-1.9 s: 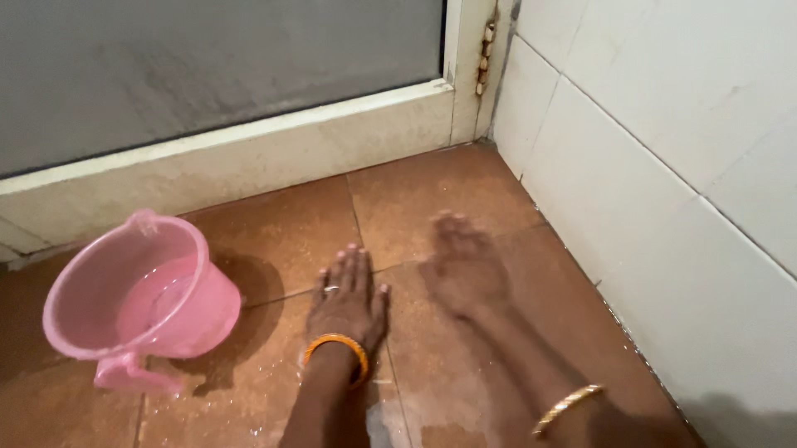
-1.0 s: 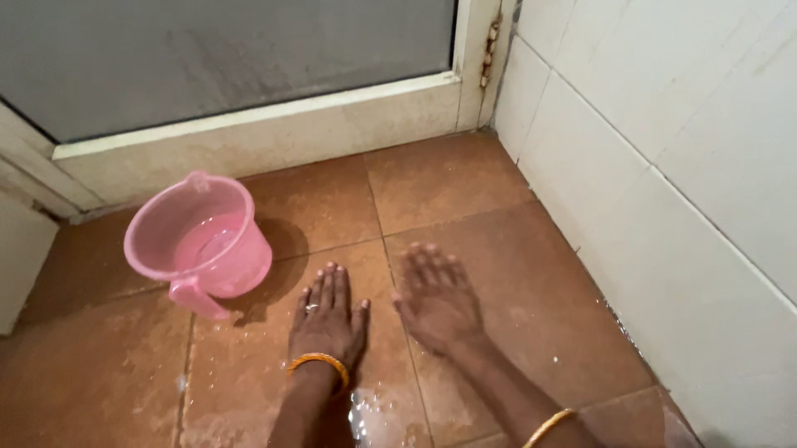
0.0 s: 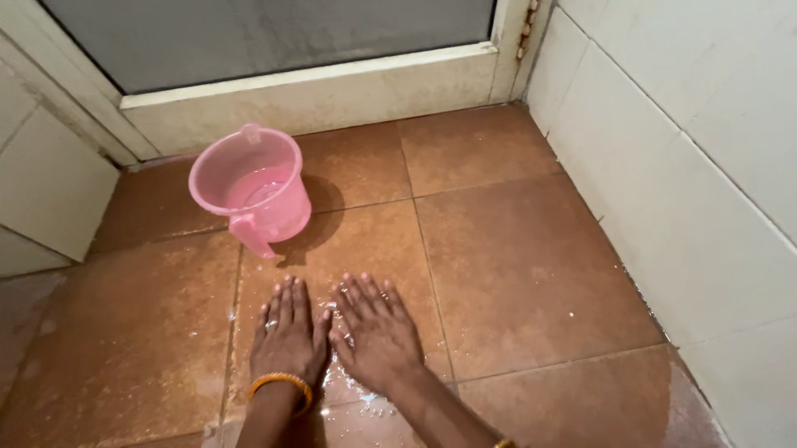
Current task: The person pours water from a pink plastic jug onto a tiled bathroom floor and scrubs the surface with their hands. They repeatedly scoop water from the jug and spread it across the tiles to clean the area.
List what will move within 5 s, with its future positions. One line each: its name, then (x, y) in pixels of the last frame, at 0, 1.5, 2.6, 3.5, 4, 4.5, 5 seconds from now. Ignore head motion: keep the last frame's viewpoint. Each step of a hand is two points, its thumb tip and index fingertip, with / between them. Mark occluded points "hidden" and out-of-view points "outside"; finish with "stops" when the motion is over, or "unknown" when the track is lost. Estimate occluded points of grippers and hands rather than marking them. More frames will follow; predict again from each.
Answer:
left hand: (325, 312)/(294, 278) (216, 346)/(169, 321) (134, 374)/(66, 370) (8, 443)/outside (31, 400)/outside outside (4, 338)/outside
right hand: (334, 332)/(336, 282) (281, 320)/(294, 264) (165, 414)/(164, 349) outside/(69, 438) (54, 445)/(83, 369) (32, 350)/(70, 287) (28, 361)/(37, 306)

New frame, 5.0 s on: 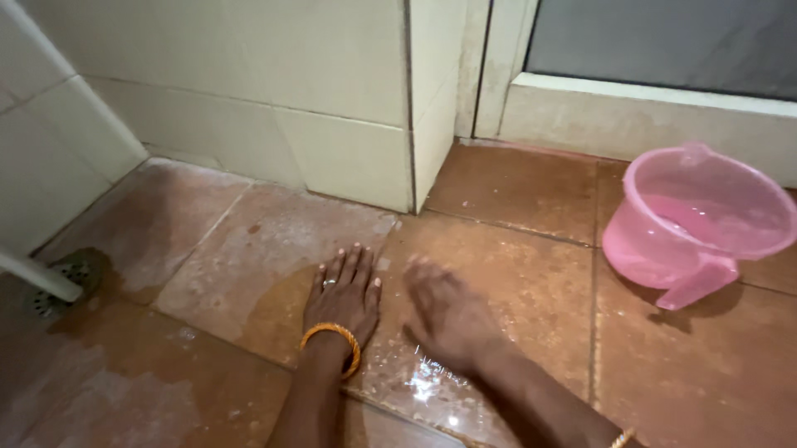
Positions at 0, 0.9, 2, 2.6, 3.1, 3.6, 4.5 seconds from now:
pink plastic jug: (695, 223) (695, 223) (695, 223) (695, 223) (695, 223) (695, 223) (678, 215)
left hand: (375, 282)/(363, 248) (478, 345)/(441, 298) (492, 347)/(441, 313) (495, 330)/(433, 286) (468, 344)/(449, 289) (425, 304)/(381, 266) (433, 290)/(403, 253)
right hand: (406, 320)/(415, 268) (520, 362)/(543, 302) (585, 368)/(585, 303) (578, 388)/(579, 318) (543, 396)/(540, 332) (501, 376)/(513, 319) (626, 257)/(628, 230)

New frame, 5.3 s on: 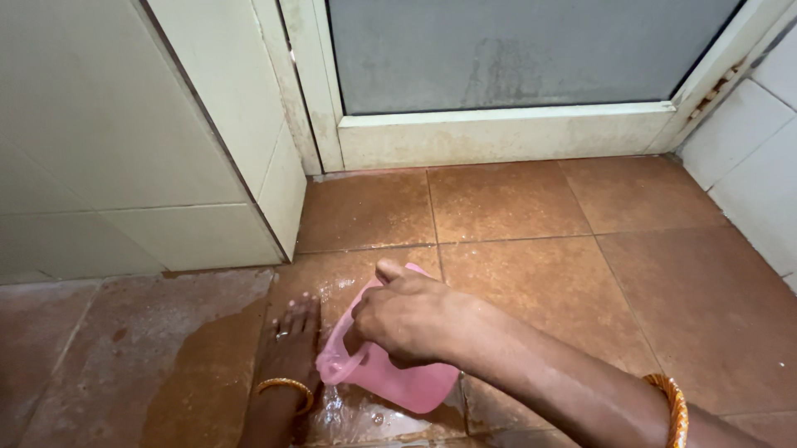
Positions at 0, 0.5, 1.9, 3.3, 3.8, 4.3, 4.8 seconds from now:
pink plastic jug: (386, 348) (351, 290) (385, 242) stops
left hand: (323, 345)/(311, 299) (322, 337)/(307, 316) (216, 366)/(178, 342) (183, 327)/(155, 306) (153, 326)/(110, 320) (241, 319)/(237, 286) (159, 303)/(117, 283)
right hand: (397, 349)/(350, 354) (382, 300)/(345, 293) (264, 447)/(246, 387) (222, 363)/(218, 317) (231, 327)/(248, 280) (247, 322)/(243, 281) (232, 321)/(246, 276)

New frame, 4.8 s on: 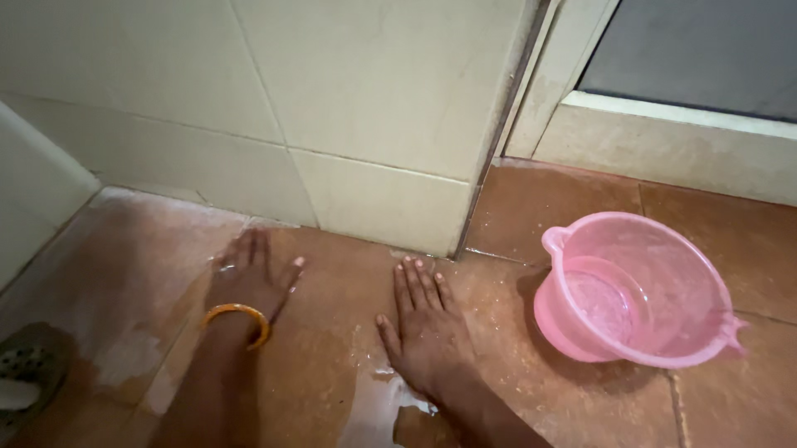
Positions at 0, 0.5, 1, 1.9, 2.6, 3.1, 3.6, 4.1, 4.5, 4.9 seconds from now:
left hand: (298, 262)/(260, 226) (300, 273)/(266, 237) (263, 362)/(213, 337) (288, 435)/(234, 400) outside/(285, 434) outside/(390, 408) (518, 445)/(470, 390) outside/(614, 408) (551, 423)/(492, 377) outside/(741, 402)
right hand: (382, 317)/(404, 266) (380, 303)/(419, 258) (343, 424)/(351, 355) outside outside outside outside/(698, 408) outside/(722, 404) outside/(629, 392) outside

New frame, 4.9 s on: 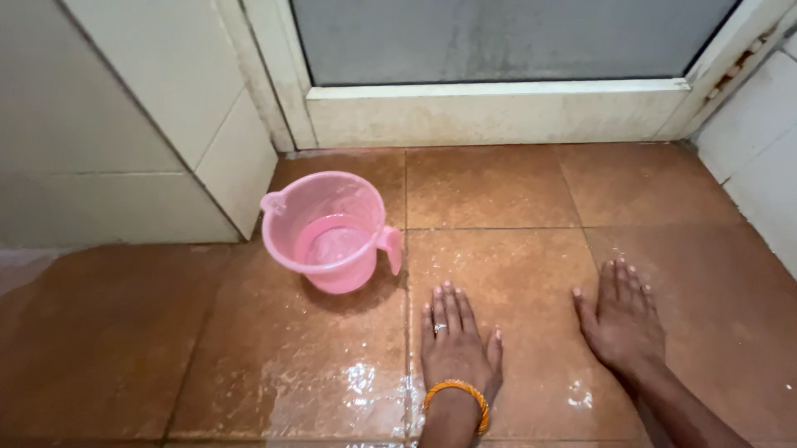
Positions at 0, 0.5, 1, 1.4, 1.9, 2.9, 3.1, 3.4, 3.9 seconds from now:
pink plastic jug: (327, 231) (327, 231) (327, 231) (327, 231) (340, 227) (318, 267) (274, 254) (212, 258) (194, 252)
left hand: (496, 328)/(454, 285) (445, 278)/(422, 245) (443, 283)/(435, 250) (455, 307)/(464, 261) (393, 283)/(363, 253) (315, 323)/(326, 295) (281, 304)/(276, 289) (239, 281)/(224, 276) (350, 305)/(339, 248)
right hand: (577, 290)/(613, 261) (454, 278)/(467, 242) (460, 236)/(482, 205) (450, 326)/(445, 277) (484, 309)/(515, 269) (378, 315)/(402, 314) (335, 353)/(335, 303) (455, 300)/(475, 256) (385, 316)/(393, 271)

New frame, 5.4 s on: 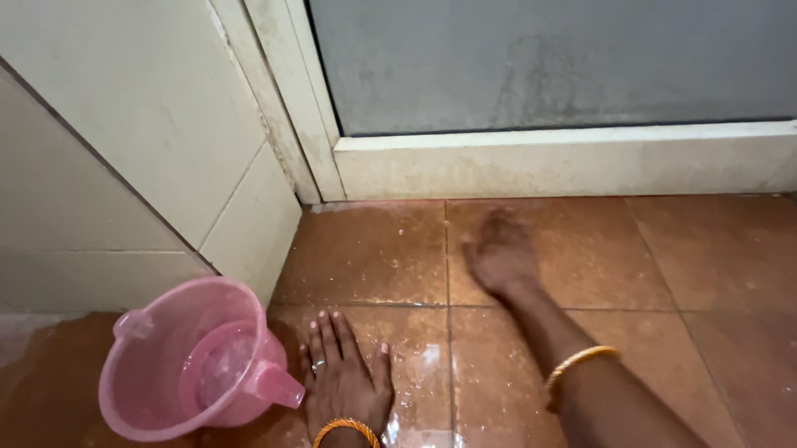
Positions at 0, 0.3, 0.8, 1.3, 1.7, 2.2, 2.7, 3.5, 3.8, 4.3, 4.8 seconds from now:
left hand: (381, 345)/(331, 307) (372, 334)/(325, 301) (371, 334)/(319, 298) (365, 324)/(315, 299) (356, 323)/(306, 298) (349, 320)/(294, 300) (341, 329)/(286, 301) (353, 428)/(306, 390) (441, 405)/(412, 355) outside/(225, 434) outside/(351, 404)
right hand: (466, 238)/(497, 209) (375, 334)/(366, 290) (387, 237)/(408, 212) (383, 257)/(394, 220) (318, 298)/(306, 265) (327, 237)/(349, 204) (352, 323)/(333, 297) (366, 445)/(348, 394) (461, 364)/(468, 312) outside (444, 424)/(464, 362)

